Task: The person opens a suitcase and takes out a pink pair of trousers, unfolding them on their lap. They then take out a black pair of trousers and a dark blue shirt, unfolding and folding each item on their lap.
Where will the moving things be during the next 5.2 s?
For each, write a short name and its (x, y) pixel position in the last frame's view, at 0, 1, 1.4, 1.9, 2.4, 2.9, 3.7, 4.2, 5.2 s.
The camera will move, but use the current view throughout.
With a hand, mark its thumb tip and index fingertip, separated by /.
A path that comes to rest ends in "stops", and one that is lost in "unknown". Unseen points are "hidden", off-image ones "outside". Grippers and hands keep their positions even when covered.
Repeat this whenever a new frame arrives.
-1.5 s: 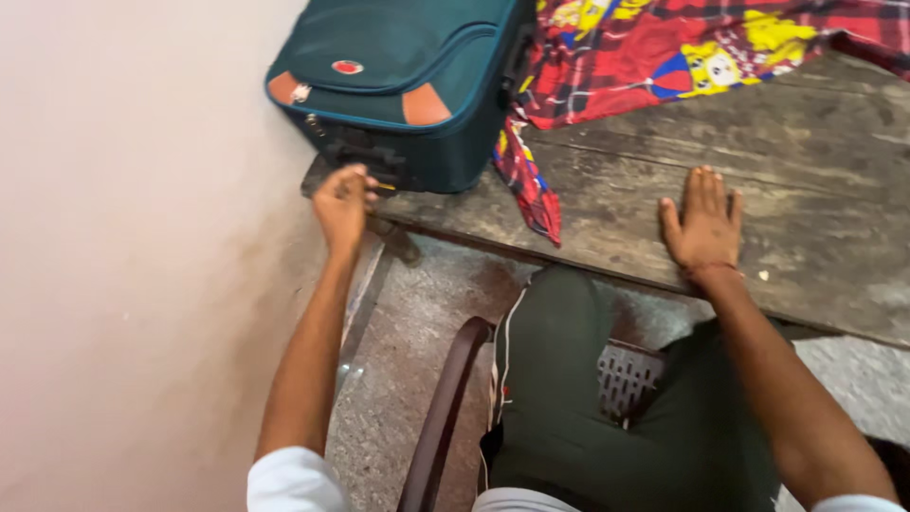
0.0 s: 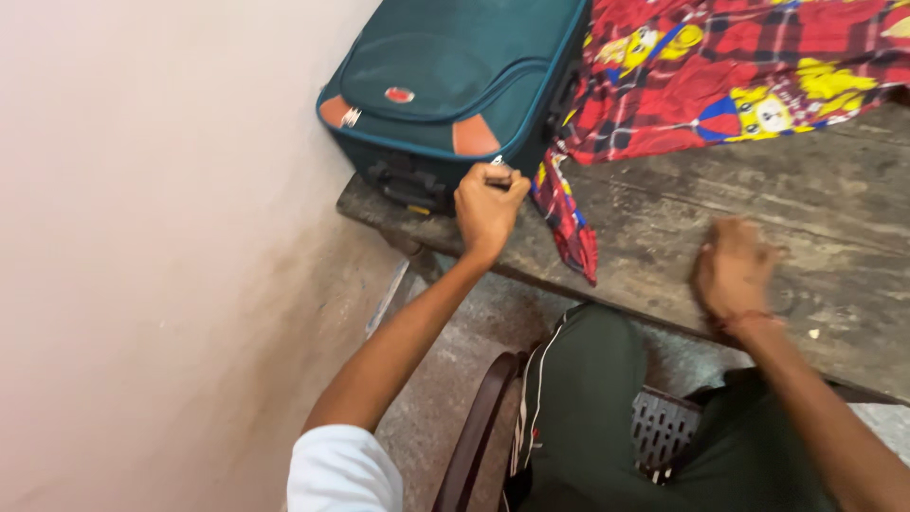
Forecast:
teal suitcase: (455, 88) (458, 50) (465, 64) (465, 77) (467, 90) (470, 90) (470, 91) (470, 76) (484, 53)
left hand: (523, 176)/(510, 177) (447, 89)/(444, 47) (454, 98)/(450, 52) (449, 96)/(446, 48) (447, 111)/(445, 56) (452, 114)/(445, 59) (452, 113)/(445, 56) (454, 112)/(448, 51) (513, 138)/(501, 73)
right hand: (702, 247)/(717, 216) (529, 160)/(536, 149) (607, 21)/(622, 17) outside outside outside outside outside (584, 192)/(590, 163)

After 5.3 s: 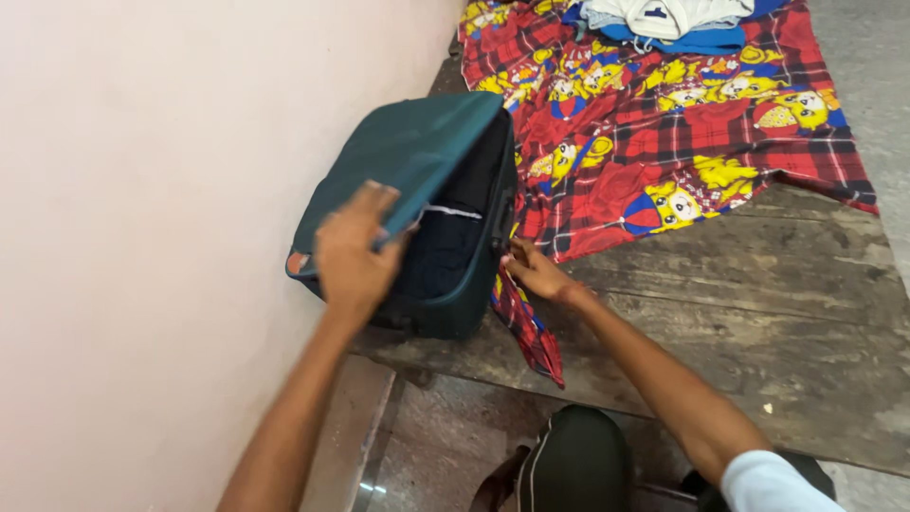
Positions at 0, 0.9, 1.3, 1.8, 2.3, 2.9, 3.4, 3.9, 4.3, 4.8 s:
teal suitcase: (412, 210) (420, 205) (422, 212) (407, 219) (384, 217) (368, 245) (403, 240) (374, 228) (381, 224) (387, 226)
left hand: (394, 234)/(384, 196) (453, 86)/(473, 59) (379, 40)/outside (279, 92)/(259, 38) (179, 216)/(174, 152) (114, 162)/(103, 163) (84, 105)/(44, 95) (40, 134)/(10, 104) (32, 158)/(36, 114) (140, 174)/(79, 113)
right hand: (503, 258)/(508, 237) (512, 295)/(512, 260) (514, 290)/(516, 258) (510, 293)/(512, 261) (498, 238)/(502, 232) (470, 190)/(499, 204) (537, 198)/(538, 201) (518, 201)/(519, 208) (531, 204)/(537, 208) (559, 259)/(584, 247)

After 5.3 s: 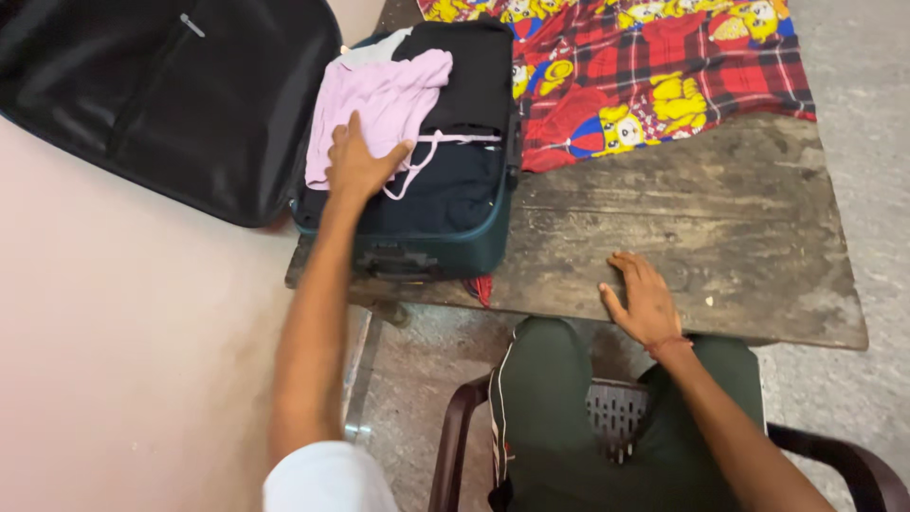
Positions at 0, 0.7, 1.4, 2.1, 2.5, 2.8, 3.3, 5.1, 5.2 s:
pink trousers: (373, 114) (357, 112) (454, 207) (633, 272) (615, 248) (606, 256) (596, 248) (615, 152) (612, 156)
left hand: (406, 150)/(349, 113) (386, 150)/(355, 122) (495, 244)/(480, 210) (543, 291)/(517, 262) (561, 278)/(549, 255) (568, 294)/(553, 260) (547, 276)/(538, 255) (558, 315)/(551, 289) (552, 308)/(548, 297)
right hand: (601, 288)/(612, 259) (598, 287)/(608, 259) (616, 285)/(569, 281) (669, 283)/(645, 270) (648, 270)/(663, 252) (646, 270)/(659, 232) (605, 340)/(634, 250) outside outside

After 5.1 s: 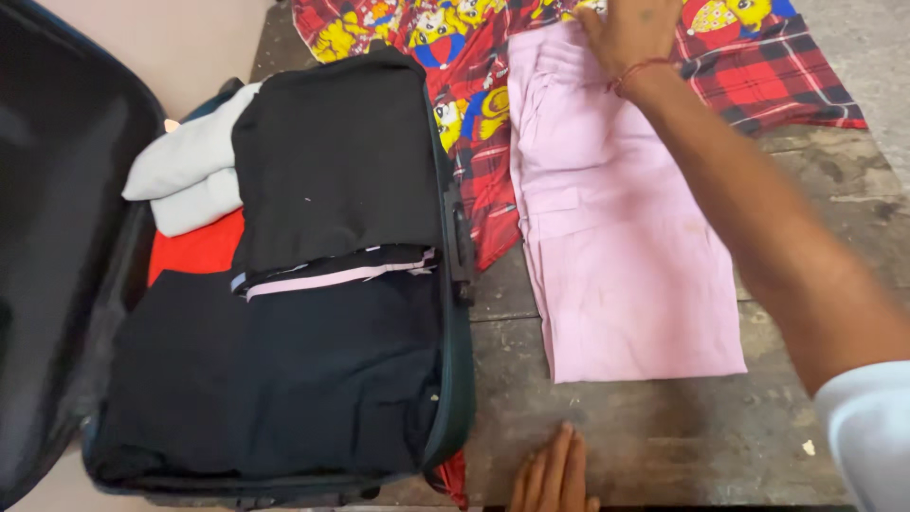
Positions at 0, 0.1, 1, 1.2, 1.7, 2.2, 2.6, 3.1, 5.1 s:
pink trousers: (614, 213) (616, 229) (633, 224) (655, 272) (652, 362) (641, 335) (662, 377) (662, 470) (667, 264)
left hand: (589, 482)/(571, 442) (578, 467)/(568, 448) outside/(599, 455) outside/(595, 450) (580, 478)/(564, 442) outside outside outside unknown
right hand: (586, 9)/outside (584, 10)/outside (630, 295)/(643, 257) (700, 394)/(711, 351) outside outside/(683, 445) outside outside (759, 62)/(739, 35)

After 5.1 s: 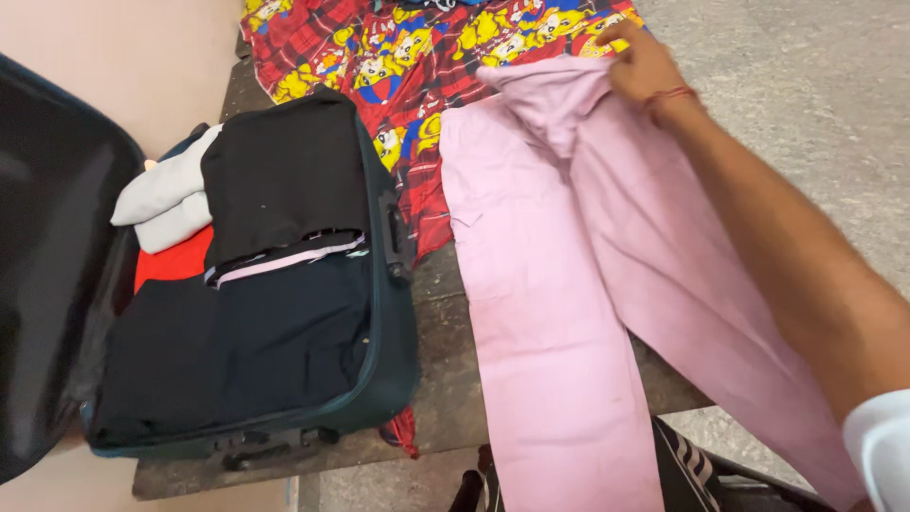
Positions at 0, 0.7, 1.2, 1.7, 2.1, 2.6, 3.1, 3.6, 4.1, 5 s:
pink trousers: (583, 242) (596, 234) (617, 275) (623, 304) (606, 306) (597, 262) (577, 253) (588, 227) (588, 227) (559, 217)
right hand: (622, 71)/(606, 52) (696, 149)/(700, 118) (793, 377)/(816, 315) (841, 459)/(843, 425) (859, 436)/(876, 409) outside (582, 496)/(570, 441) (604, 499)/(597, 484) (661, 191)/(651, 177) (635, 146)/(644, 110)

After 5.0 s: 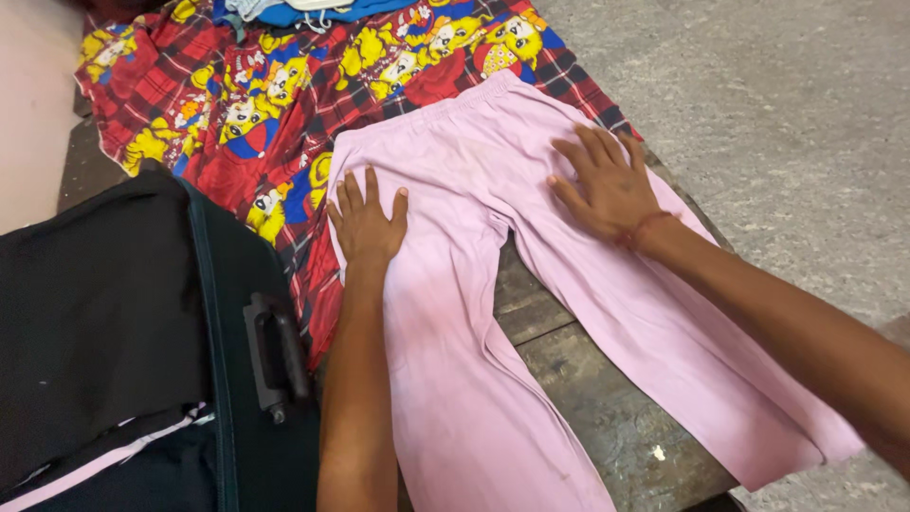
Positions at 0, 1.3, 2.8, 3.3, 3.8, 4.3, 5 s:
pink trousers: (486, 277) (508, 375) stops
left hand: (404, 194)/(367, 169) outside/(520, 490) outside outside outside outside outside
right hand: (552, 194)/(553, 149) (708, 447)/(704, 369) (672, 431)/(661, 359) (675, 432)/(666, 359) (668, 428)/(656, 350) (702, 429)/(693, 349) (717, 445)/(706, 363)

